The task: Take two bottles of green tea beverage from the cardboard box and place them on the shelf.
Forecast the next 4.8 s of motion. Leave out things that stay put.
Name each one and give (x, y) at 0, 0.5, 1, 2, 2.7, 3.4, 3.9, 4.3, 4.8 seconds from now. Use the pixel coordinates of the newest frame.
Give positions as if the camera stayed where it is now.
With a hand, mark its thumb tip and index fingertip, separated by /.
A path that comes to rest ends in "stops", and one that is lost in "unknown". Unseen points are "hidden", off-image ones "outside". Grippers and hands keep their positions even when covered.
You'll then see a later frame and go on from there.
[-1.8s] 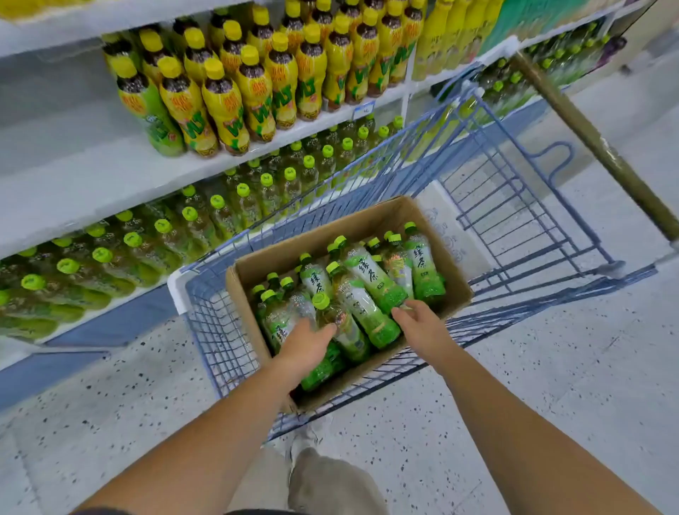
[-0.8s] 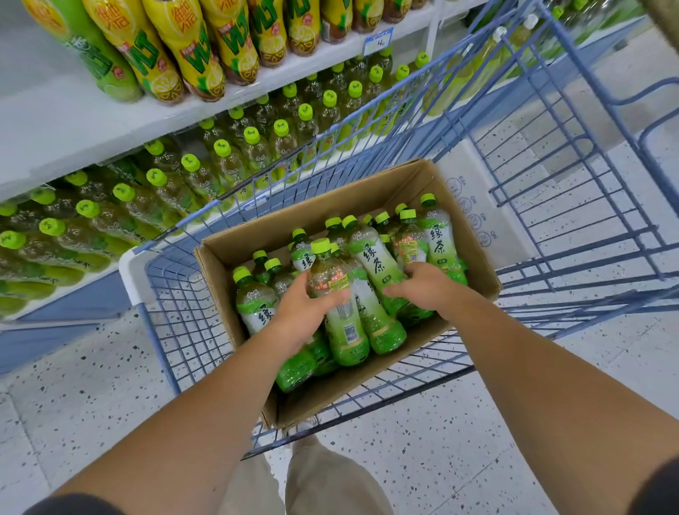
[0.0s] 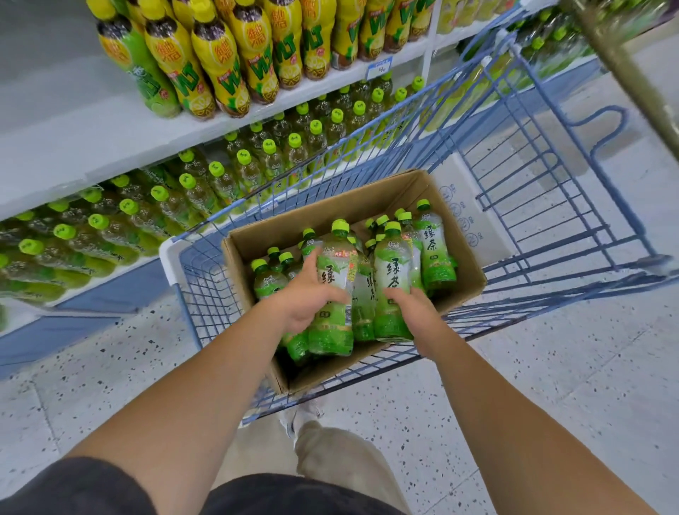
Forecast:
green tea bottle: (333, 289) (256, 274) outside outside outside outside outside outside outside
green tea bottle: (394, 281) (344, 275) (106, 242) outside (8, 108) outside outside outside outside
left hand: (350, 305)/(324, 253) (276, 293)/(254, 250) outside outside outside outside outside outside outside
right hand: (378, 288)/(393, 287) (317, 292)/(334, 281) (55, 259)/(101, 241) outside (8, 144)/(8, 125) (6, 74)/(7, 57) outside (4, 59)/outside (2, 59)/outside

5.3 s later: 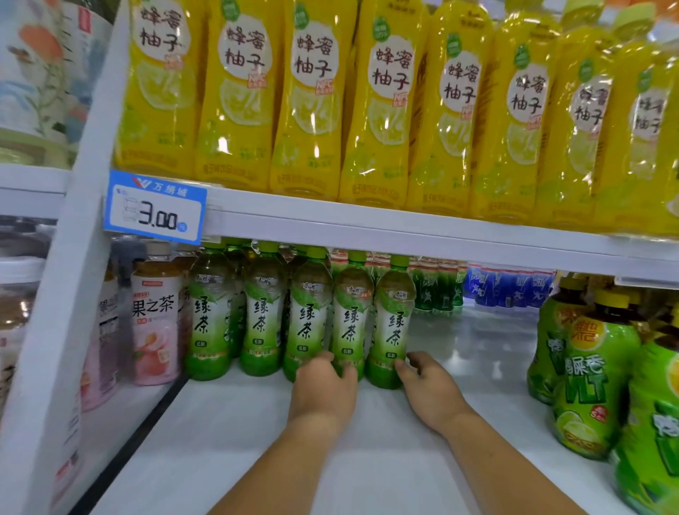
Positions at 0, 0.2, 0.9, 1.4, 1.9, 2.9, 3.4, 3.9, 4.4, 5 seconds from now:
green tea bottle: (352, 315) (349, 316) (356, 338) stops
green tea bottle: (390, 321) (390, 321) (394, 347) stops
left hand: (346, 360)/(340, 361) (352, 358)/(338, 353) (362, 411)/(336, 417) (487, 417)/(414, 447) unknown
right hand: (396, 359)/(400, 358) (401, 361)/(403, 364) (460, 434)/(456, 431) outside unknown

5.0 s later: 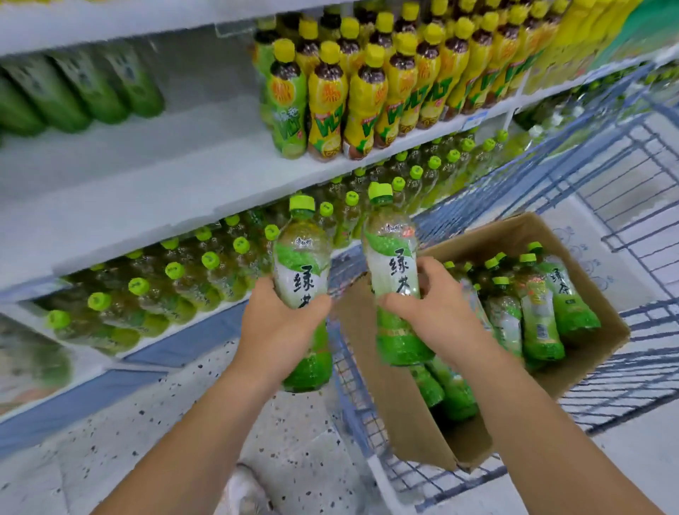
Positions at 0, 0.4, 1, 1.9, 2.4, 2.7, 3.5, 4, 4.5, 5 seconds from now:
green tea bottle: (302, 292) (140, 218) (129, 148) (146, 116) (158, 70) (162, 51) (162, 42) (159, 39) (162, 56) (153, 71)
green tea bottle: (394, 274) (251, 193) (208, 141) (208, 108) (211, 65) (209, 46) (204, 36) (202, 32) (202, 48) (193, 68)
left hand: (317, 292)/(296, 279) (182, 228)/(147, 206) (165, 163)/(133, 139) (177, 165)/(154, 142) (185, 115)/(166, 111) (189, 98)/(165, 97) (184, 90)/(164, 91) (182, 90)/(165, 93) (184, 103)/(171, 99) (185, 131)/(175, 127)
right hand: (371, 291)/(388, 263) (242, 218)/(262, 190) (200, 169)/(217, 145) (209, 160)/(217, 133) (209, 115)/(220, 91) (209, 97)/(219, 81) (205, 86)/(214, 70) (204, 83)/(216, 77) (208, 77)/(215, 80) (217, 124)/(226, 117)

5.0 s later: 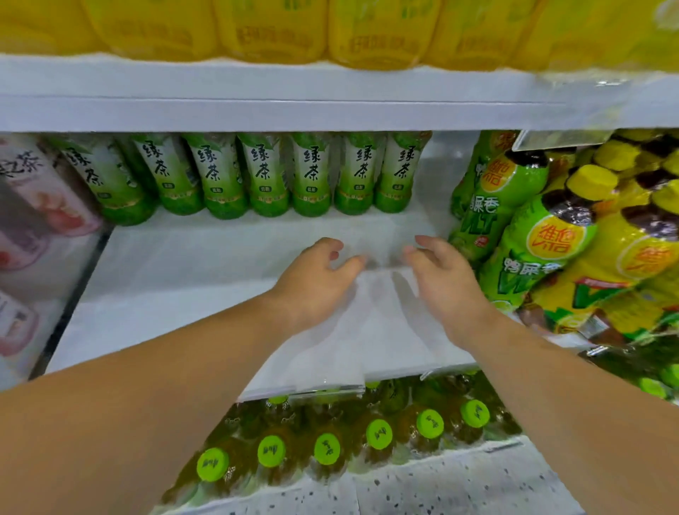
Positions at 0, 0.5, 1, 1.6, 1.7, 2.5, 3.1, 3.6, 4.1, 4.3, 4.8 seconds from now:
left hand: (362, 253)/(342, 240) (368, 312)/(351, 294) unknown
right hand: (404, 250)/(411, 239) (439, 334)/(439, 319) unknown

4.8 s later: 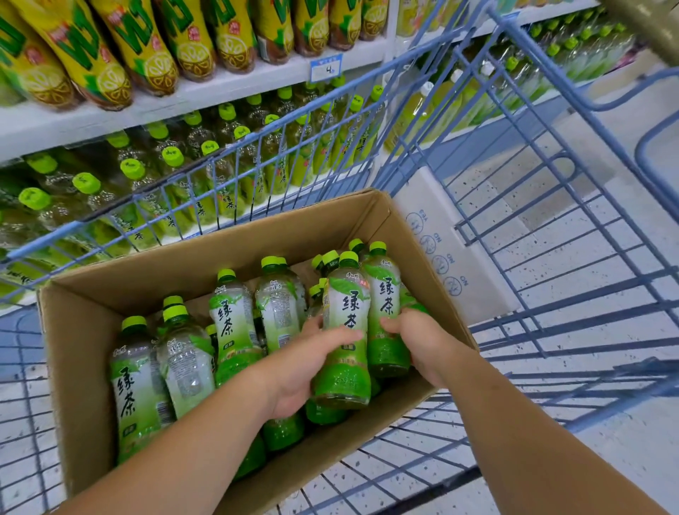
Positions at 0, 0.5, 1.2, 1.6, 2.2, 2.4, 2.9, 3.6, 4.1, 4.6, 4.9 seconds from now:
green tea bottle: (345, 329) (299, 316) outside outside outside outside outside outside outside outside outside
green tea bottle: (384, 308) (366, 303) (129, 287) outside outside outside outside outside outside outside outside
left hand: (373, 341)/(355, 317) (315, 335)/(311, 321) (10, 332)/(1, 293) outside outside outside outside outside outside outside outside
right hand: (372, 320)/(369, 318) (349, 315)/(351, 310) (95, 319)/(121, 294) outside outside outside outside outside outside outside outside

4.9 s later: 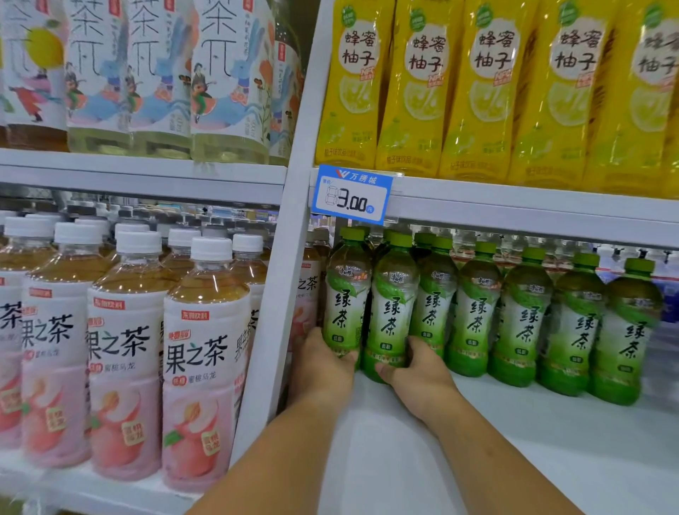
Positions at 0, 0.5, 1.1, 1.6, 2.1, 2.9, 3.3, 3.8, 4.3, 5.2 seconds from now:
green tea bottle: (346, 298) (346, 300) (345, 298) (352, 312) (352, 312) (352, 312) (352, 312) hidden hidden hidden
left hand: (354, 351)/(340, 338) (362, 348)/(339, 336) (354, 349)/(347, 348) (367, 382)/(365, 399) (529, 431)/(466, 507) unknown
right hand: (376, 365)/(387, 340) (375, 369)/(388, 343) (398, 356)/(414, 358) (444, 415)/(443, 407) outside unknown

